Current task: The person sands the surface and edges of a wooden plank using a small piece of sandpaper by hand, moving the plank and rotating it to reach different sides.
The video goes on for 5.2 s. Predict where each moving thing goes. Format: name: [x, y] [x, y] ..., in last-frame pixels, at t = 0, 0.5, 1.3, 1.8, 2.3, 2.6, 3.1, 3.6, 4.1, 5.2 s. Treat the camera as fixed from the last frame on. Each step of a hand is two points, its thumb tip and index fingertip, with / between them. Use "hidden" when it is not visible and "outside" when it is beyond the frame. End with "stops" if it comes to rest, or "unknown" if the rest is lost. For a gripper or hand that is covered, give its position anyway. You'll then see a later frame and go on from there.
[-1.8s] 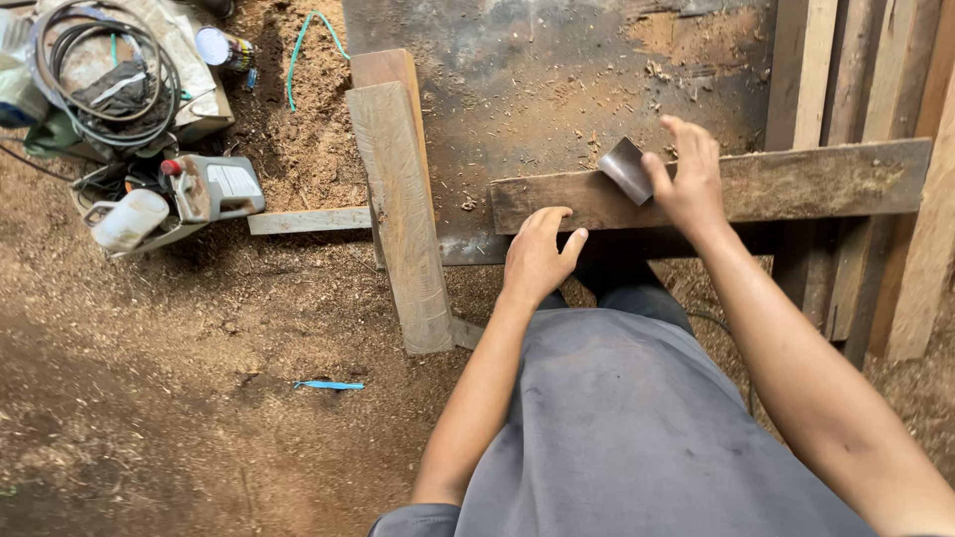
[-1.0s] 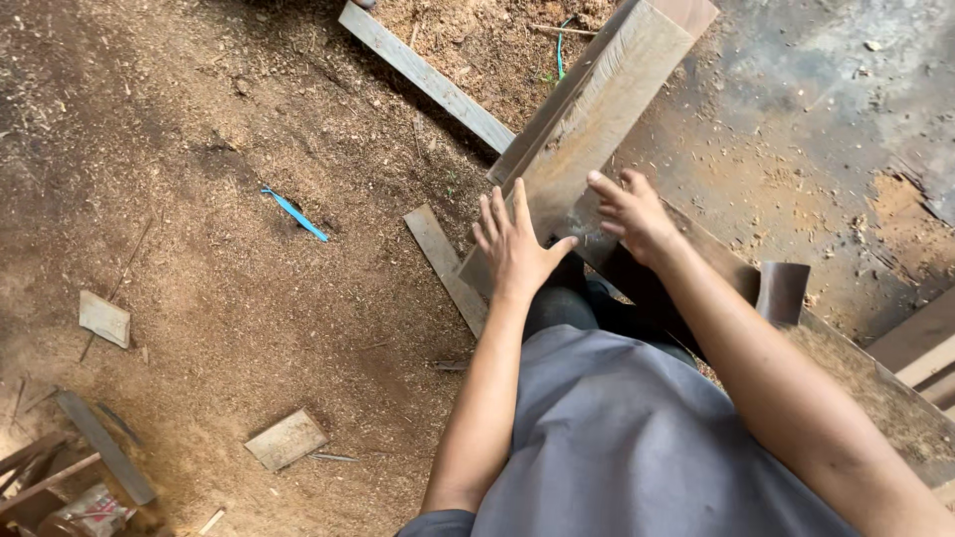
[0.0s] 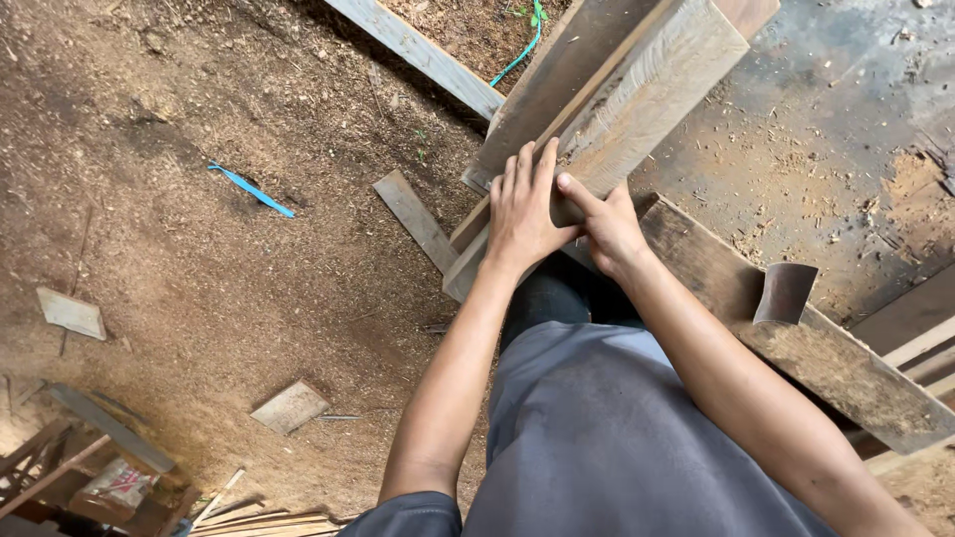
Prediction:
long brown wooden plank: [798, 331] [783, 360] [795, 360] [779, 352] [779, 352] [779, 352] [774, 368] [759, 331] [757, 343] [747, 339]
small dark sandpaper piece: [785, 294] [785, 294] [785, 294] [785, 294] [785, 294] [785, 294] [764, 338] [793, 343] [814, 396] [670, 221]
short grey wooden board: [597, 146] [647, 198] [670, 230] [645, 239] [653, 229] [650, 226] [636, 228] stops
short reddish wooden board: [594, 92] [649, 122] [666, 142] [658, 132] [679, 119] [667, 143] stops
left hand: [581, 227]/[550, 137] [609, 264]/[585, 172] [632, 284]/[607, 183] [669, 180]/[626, 109] [679, 192]/[645, 102] [675, 172]/[654, 103] [678, 360]/[748, 265] [652, 301]/[735, 260] [645, 314]/[732, 271] [568, 299]/[570, 232]
right hand: [565, 181]/[584, 157] [659, 317]/[705, 244] [686, 312]/[751, 244] [715, 185]/[724, 175] [693, 193]/[706, 177] [701, 196]/[711, 187] [728, 336]/[795, 305] [772, 353]/[783, 359] [803, 383]/[794, 381] [631, 242]/[633, 223]

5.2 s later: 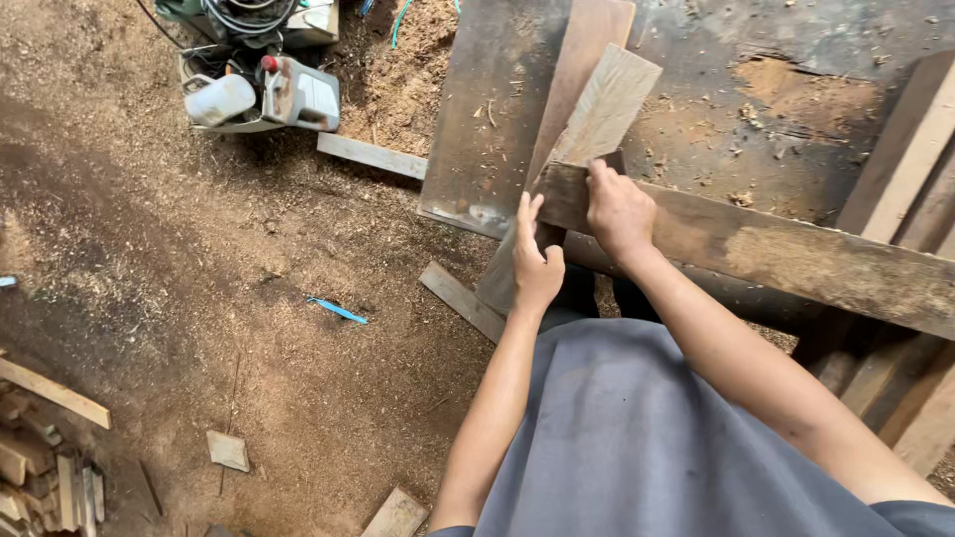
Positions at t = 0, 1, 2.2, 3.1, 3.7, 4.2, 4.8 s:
long brown wooden plank: [746, 246] [786, 260] [785, 251] [795, 248] [798, 237] [793, 237] [766, 257]
small dark sandpaper piece: [607, 166] [732, 230] [705, 223] [739, 219] [769, 205] [798, 219] [784, 239]
left hand: [549, 250]/[524, 192] [643, 217]/[655, 175] [694, 198]/[696, 172] [656, 244]/[708, 169] [670, 234]/[698, 179] [664, 227]/[703, 174] [731, 274]/[752, 197]
right hand: [580, 188]/[576, 175] [720, 228]/[721, 230] [701, 239]/[694, 229] [734, 229]/[734, 234] [765, 214]/[760, 222] [786, 227]/[789, 226] [778, 240]/[777, 239]

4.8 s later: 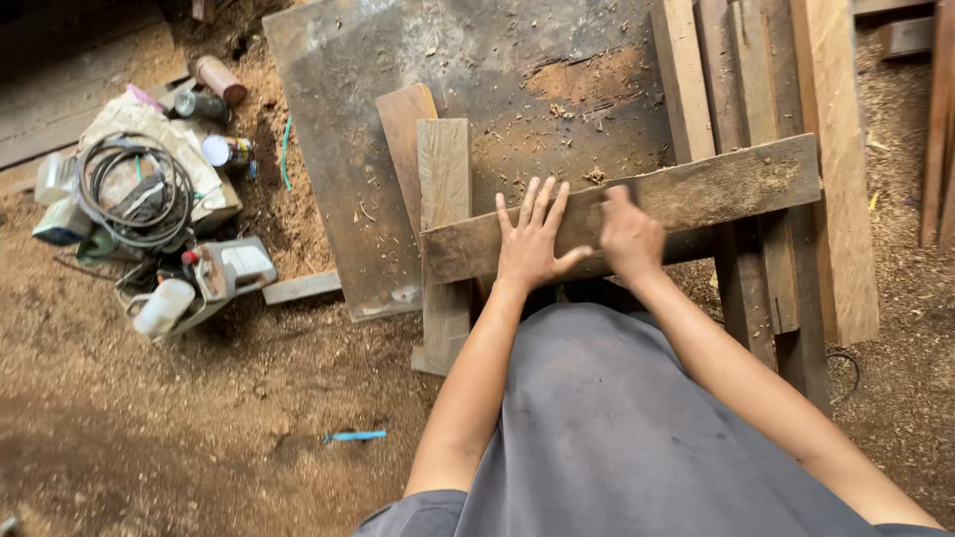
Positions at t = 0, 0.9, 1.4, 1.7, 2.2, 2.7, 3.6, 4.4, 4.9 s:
small dark sandpaper piece: [621, 194] [639, 182] [675, 182] [712, 178] [685, 192] [753, 181] [814, 150] [813, 140] [784, 142]
left hand: [589, 252]/[562, 186] [621, 252]/[611, 171] [601, 257]/[608, 178] [603, 257]/[633, 179] [599, 248]/[632, 179] [596, 250]/[631, 179] [594, 252]/[630, 184] [591, 260]/[606, 190] [576, 274]/[569, 208]
right hand: [609, 202]/[610, 201] [636, 204]/[634, 197] [680, 190]/[672, 194] [714, 188]/[702, 189] [691, 205]/[681, 206] [745, 193]/[735, 192] [784, 154]/[779, 158] [777, 145]/[774, 152] [768, 156]/[762, 159]

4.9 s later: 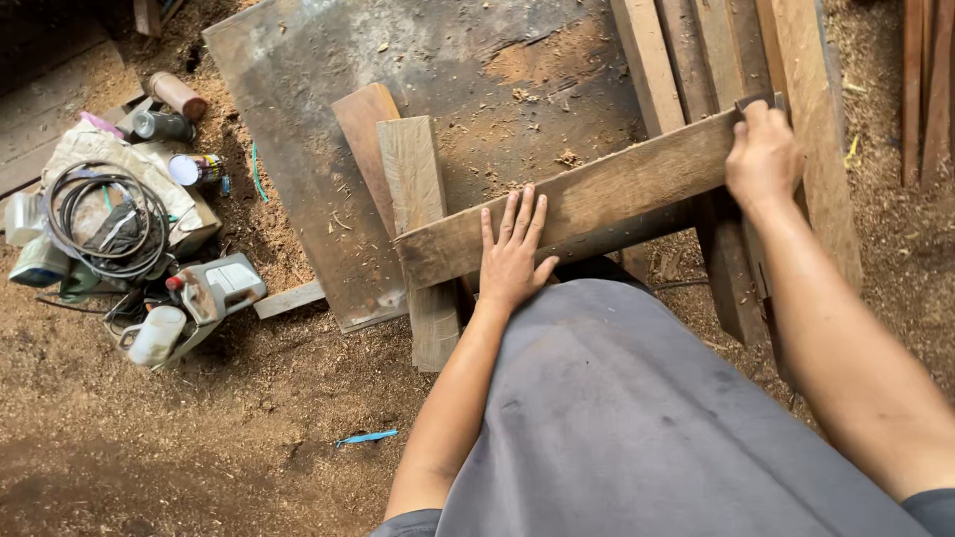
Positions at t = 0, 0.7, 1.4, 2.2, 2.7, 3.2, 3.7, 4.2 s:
long brown wooden plank: [594, 195] [598, 189] [602, 186] [590, 203] [542, 222] stops
small dark sandpaper piece: [755, 107] [572, 192] [693, 142] [504, 218] [466, 212] [414, 270] [427, 207] [434, 255]
left hand: [557, 261]/[542, 196] [544, 262]/[527, 196] [574, 253]/[551, 187] [518, 283]/[478, 237] [451, 299]/[391, 267] [437, 296]/[382, 270] [421, 304]/[374, 271] [427, 310]/[375, 277]
right hand: [739, 124]/[734, 127] [585, 210]/[574, 204] [702, 157]/[698, 160] [519, 229]/[512, 229] [478, 230]/[474, 229] [440, 286]/[418, 283] [439, 225]/[429, 218] [451, 266]/[442, 260]

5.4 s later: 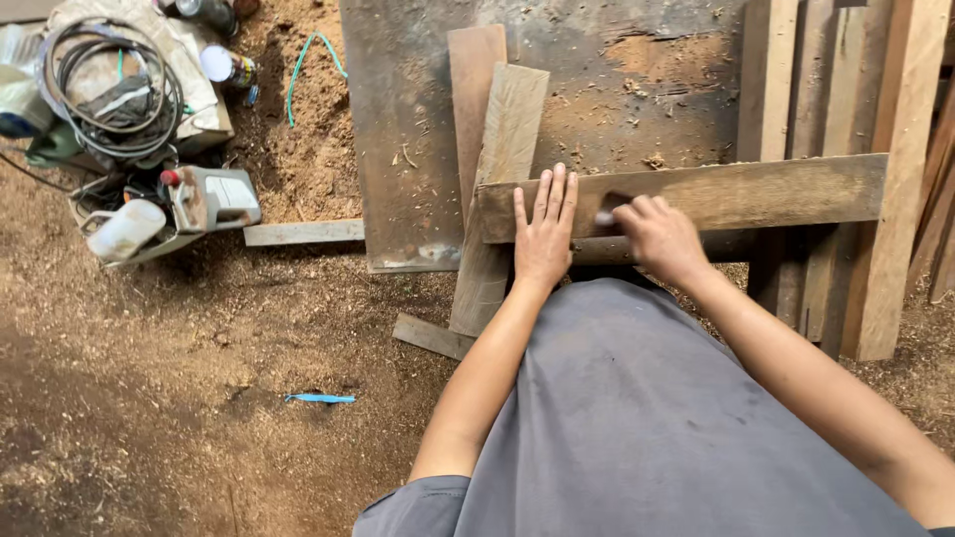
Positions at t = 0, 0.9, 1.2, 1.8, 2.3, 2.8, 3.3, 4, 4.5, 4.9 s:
long brown wooden plank: [683, 198] [715, 168] [717, 178] [697, 215] [704, 201] [698, 205] [703, 204] [700, 206] [715, 200] [709, 195]
small dark sandpaper piece: [613, 210] [670, 156] [682, 166] [629, 188] [635, 204] [684, 194] [729, 193] [777, 192] [818, 190] [800, 169]
left hand: [556, 234]/[571, 176] [573, 202]/[582, 161] [575, 219]/[594, 175] [581, 229]/[575, 207] [566, 228]/[580, 197] [571, 244]/[582, 188] [573, 243]/[589, 186] [669, 230]/[682, 176] [678, 226]/[707, 176] [692, 199]/[710, 174]
right hand: [632, 228]/[620, 216] [623, 185]/[617, 159] [631, 195]/[629, 165] [603, 225]/[590, 188] [603, 238]/[593, 204] [647, 222]/[639, 187] [675, 214]/[680, 176] [721, 223]/[727, 183] [751, 208]/[763, 167] [763, 200]/[768, 163]

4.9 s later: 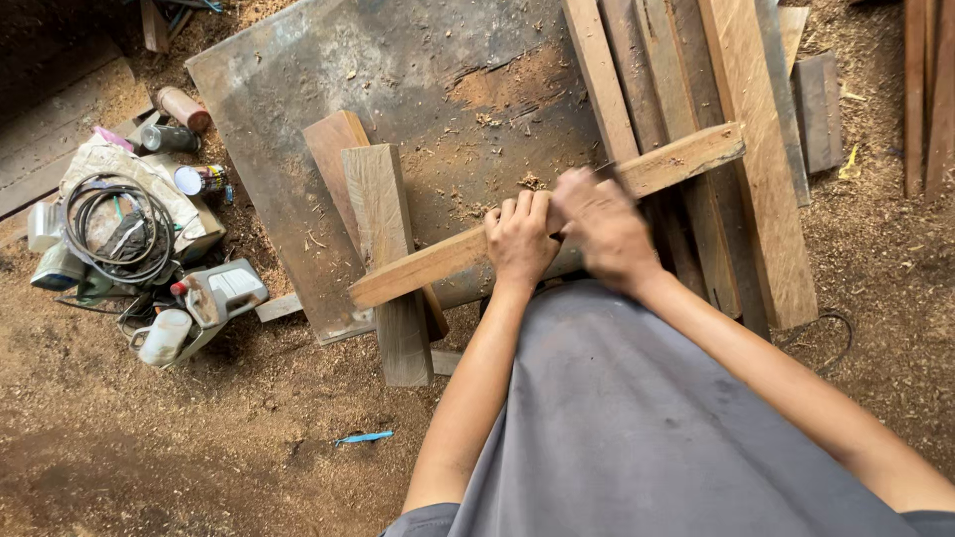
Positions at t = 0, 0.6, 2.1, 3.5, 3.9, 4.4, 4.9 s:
long brown wooden plank: [552, 215] [548, 215] [547, 223] [536, 225] [537, 232] [540, 226] [551, 227]
small dark sandpaper piece: [601, 179] [654, 158] [696, 167] [611, 194] [645, 199] [665, 184] [638, 197]
left hand: [541, 223]/[543, 198] [532, 230]/[538, 203] [542, 231]/[542, 213] [567, 236]/[563, 189] [573, 245]/[573, 196] [580, 242]/[577, 195] [575, 247]/[578, 187]
right hand: [578, 220]/[571, 183] [622, 198]/[610, 165] [685, 203]/[672, 133] [609, 225]/[597, 162] [637, 227]/[630, 160] [651, 214]/[642, 146] [629, 226]/[622, 160]

